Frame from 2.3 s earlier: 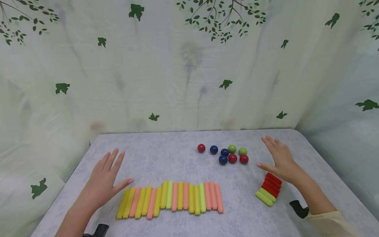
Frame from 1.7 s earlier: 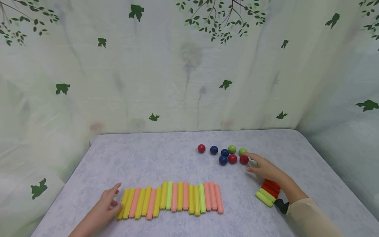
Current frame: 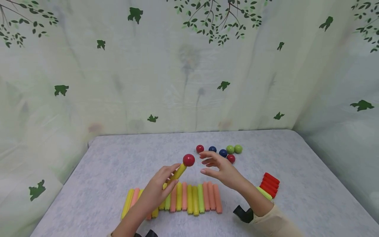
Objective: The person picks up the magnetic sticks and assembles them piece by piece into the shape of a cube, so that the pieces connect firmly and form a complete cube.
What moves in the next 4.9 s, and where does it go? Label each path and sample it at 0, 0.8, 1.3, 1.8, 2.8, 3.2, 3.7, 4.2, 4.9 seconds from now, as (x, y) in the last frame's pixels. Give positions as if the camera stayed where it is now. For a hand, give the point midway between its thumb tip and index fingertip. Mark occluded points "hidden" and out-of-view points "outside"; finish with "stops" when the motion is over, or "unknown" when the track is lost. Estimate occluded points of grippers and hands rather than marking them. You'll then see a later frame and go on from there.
long yellow magnetic stick: (176, 176) (174, 174) (177, 178) (178, 181) (165, 177) stops
red magnetic ball: (188, 160) (173, 154) (177, 157) (178, 159) (154, 156) stops
long pink magnetic stick: (217, 199) (218, 189) (202, 156) (198, 159) (173, 145) (173, 146) (177, 147) (176, 147) (173, 146)
red magnetic ball: (200, 149) (200, 149) (200, 149) (200, 149) (200, 149) (199, 151) (194, 139) (193, 139) (190, 137)
left hand: (174, 173) (167, 165) (170, 167) (173, 165) (158, 150) (157, 150) (161, 152) (160, 152) (158, 150)
right hand: (194, 164) (208, 184) (194, 156) (190, 159) (193, 147) (191, 150) (191, 139) (205, 146) (202, 190)

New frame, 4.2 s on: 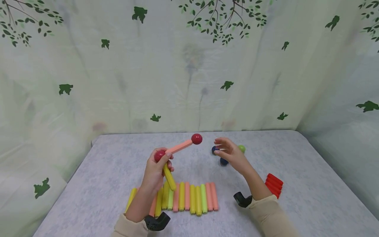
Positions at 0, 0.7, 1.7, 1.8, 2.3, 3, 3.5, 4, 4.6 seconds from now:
long yellow magnetic stick: (169, 177) (167, 176) (179, 173) (183, 172) (192, 168) (193, 170) (194, 170) (193, 170) (193, 166)
red magnetic ball: (160, 157) (158, 155) (167, 157) (169, 157) (173, 164) (178, 172) (178, 171) stops
long pink magnetic stick: (179, 147) (177, 146) (184, 145) (184, 145) (183, 150) (180, 156) stops
red magnetic ball: (197, 139) (194, 137) (200, 134) (199, 132) (189, 135) (183, 140) (183, 140) (182, 139) (180, 137)
long pink magnetic stick: (214, 196) (216, 196) (213, 144) (213, 143) (205, 139) (198, 140) (198, 140) (197, 139) (195, 137)
dark blue magnetic ball: (215, 150) (215, 150) (215, 150) (215, 150) (215, 150) (215, 150) (215, 150) (215, 150) (210, 135)
left hand: (164, 151) (161, 150) (169, 152) (171, 152) (177, 158) (177, 143) (184, 140) (183, 139) (180, 135)
right hand: (209, 146) (205, 190) (203, 141) (203, 140) (198, 138) (191, 140) (197, 138) (206, 150) (205, 133)

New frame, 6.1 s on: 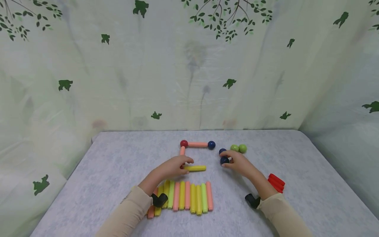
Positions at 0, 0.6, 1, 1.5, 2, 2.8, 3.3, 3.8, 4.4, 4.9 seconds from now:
dark blue magnetic ball: (224, 161) (212, 162) (214, 167) (214, 169) (214, 169) (215, 171) (214, 170) (217, 172) stops
long pink magnetic stick: (210, 196) (210, 196) (210, 196) (210, 196) (212, 196) (214, 156) stops
left hand: (186, 168) (187, 166) (188, 168) (178, 163) (180, 166) (179, 165) (178, 166) (180, 167) (154, 166) (126, 191)
right hand: (215, 160) (207, 160) (208, 166) (209, 172) (201, 191) (208, 146) (206, 147) (209, 149) (229, 152) (254, 193)

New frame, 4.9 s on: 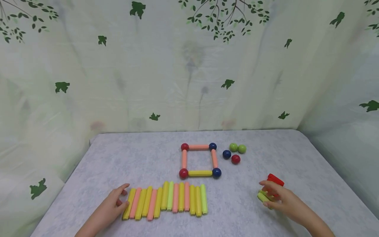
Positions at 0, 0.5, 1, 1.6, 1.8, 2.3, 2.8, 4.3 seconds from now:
long yellow magnetic stick: (129, 203) (127, 206) (125, 194) (159, 164) (170, 158) (194, 152) (199, 153) (199, 153)
short light green magnetic stick: (263, 198) (262, 203) (255, 185) (219, 163) (214, 160) (211, 163) (210, 164) hidden
left hand: (124, 194) (127, 198) (124, 181) (152, 156) (162, 151) (184, 145) (189, 146) (187, 147)
right hand: (254, 193) (253, 205) (244, 184) (211, 161) (208, 160) (204, 164) (203, 164) (197, 155)

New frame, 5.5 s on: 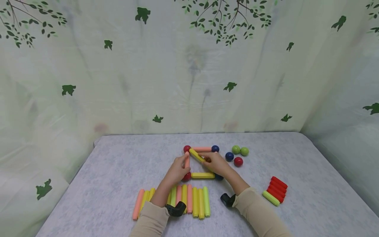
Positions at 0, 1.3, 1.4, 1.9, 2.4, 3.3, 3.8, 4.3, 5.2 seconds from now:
long pink magnetic stick: (138, 204) (138, 204) (138, 204) (136, 205) (155, 173) (187, 162) (187, 163) stops
red magnetic ball: (238, 162) (238, 161) (239, 162) (239, 163) (233, 152) (208, 150) (189, 150) (187, 151) (185, 153)
left hand: (184, 160) (142, 180) (140, 188) (135, 200) (149, 166) (182, 160) (181, 155) stops
right hand: (194, 158) (229, 159) (230, 160) (230, 161) (225, 150) (202, 149) (184, 149) (188, 152) (206, 201)

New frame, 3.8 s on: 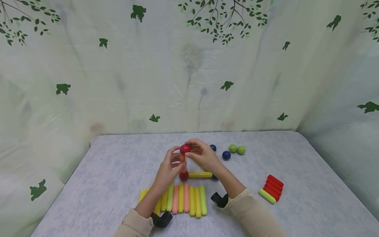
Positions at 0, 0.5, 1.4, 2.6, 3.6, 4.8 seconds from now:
red magnetic ball: (185, 149) (184, 151) (182, 152) (183, 155) stops
long light green magnetic stick: (203, 200) (203, 200) (209, 201) (201, 154) stops
dark blue magnetic ball: (226, 155) (226, 155) (226, 155) hidden (224, 154) (219, 152)
left hand: (177, 155) (178, 152) (177, 153) (186, 154) stops
right hand: (180, 149) (184, 152) (203, 201) (195, 155) (216, 152) (208, 176)

